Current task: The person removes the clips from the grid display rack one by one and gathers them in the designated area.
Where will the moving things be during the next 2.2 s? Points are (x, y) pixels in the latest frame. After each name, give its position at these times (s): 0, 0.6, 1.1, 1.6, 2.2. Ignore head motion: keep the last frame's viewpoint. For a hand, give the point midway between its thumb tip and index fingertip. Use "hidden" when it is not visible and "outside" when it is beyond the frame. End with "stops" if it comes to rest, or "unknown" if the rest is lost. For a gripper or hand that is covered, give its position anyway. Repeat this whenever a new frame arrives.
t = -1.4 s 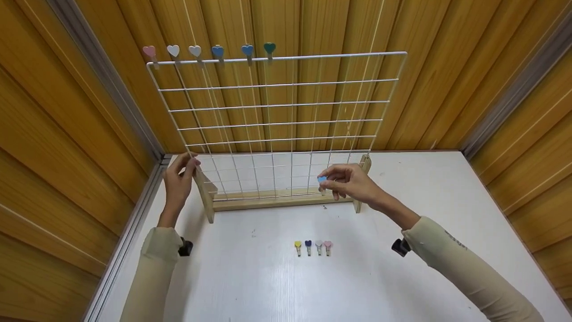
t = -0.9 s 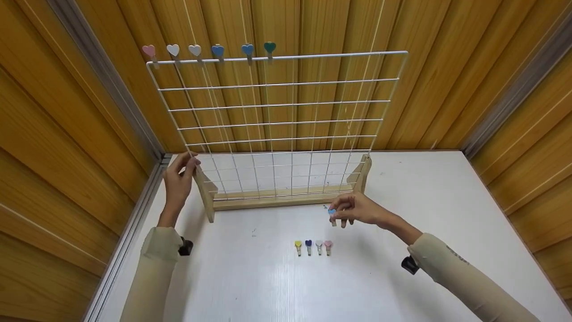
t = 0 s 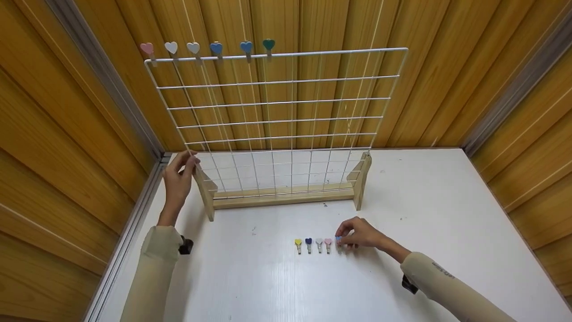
right hand: (342, 243) (340, 245) (342, 233) (329, 198) (295, 129)

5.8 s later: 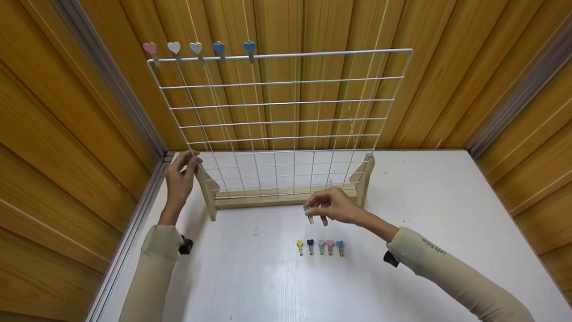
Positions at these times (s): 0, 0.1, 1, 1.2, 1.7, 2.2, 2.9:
green heart clip: (308, 212) (309, 221) (307, 267) stops
right hand: (311, 216) (311, 225) (308, 268) (308, 268) (304, 267) (304, 265) (286, 188)

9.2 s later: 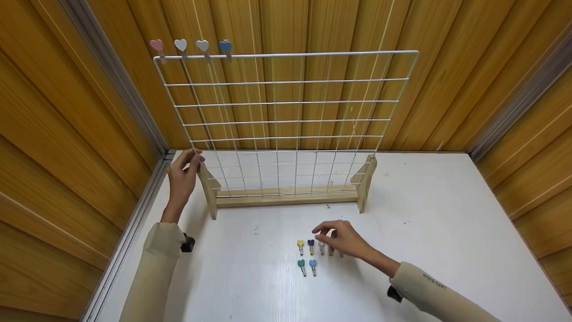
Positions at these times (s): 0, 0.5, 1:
right hand: (318, 239) (307, 190) (267, 114)

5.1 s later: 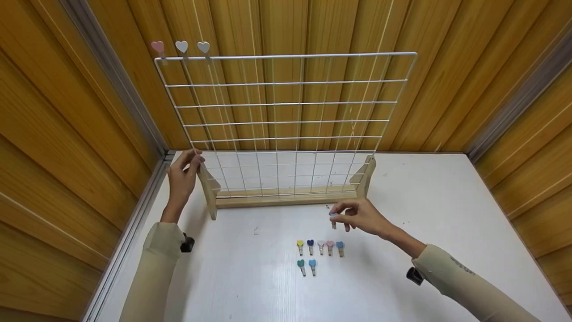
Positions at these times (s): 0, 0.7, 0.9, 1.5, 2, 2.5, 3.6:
light blue heart clip: (333, 218) (334, 252) (329, 261) (326, 266) stops
right hand: (335, 220) (336, 254) (332, 263) (328, 265) (327, 268) (326, 266) (263, 160)

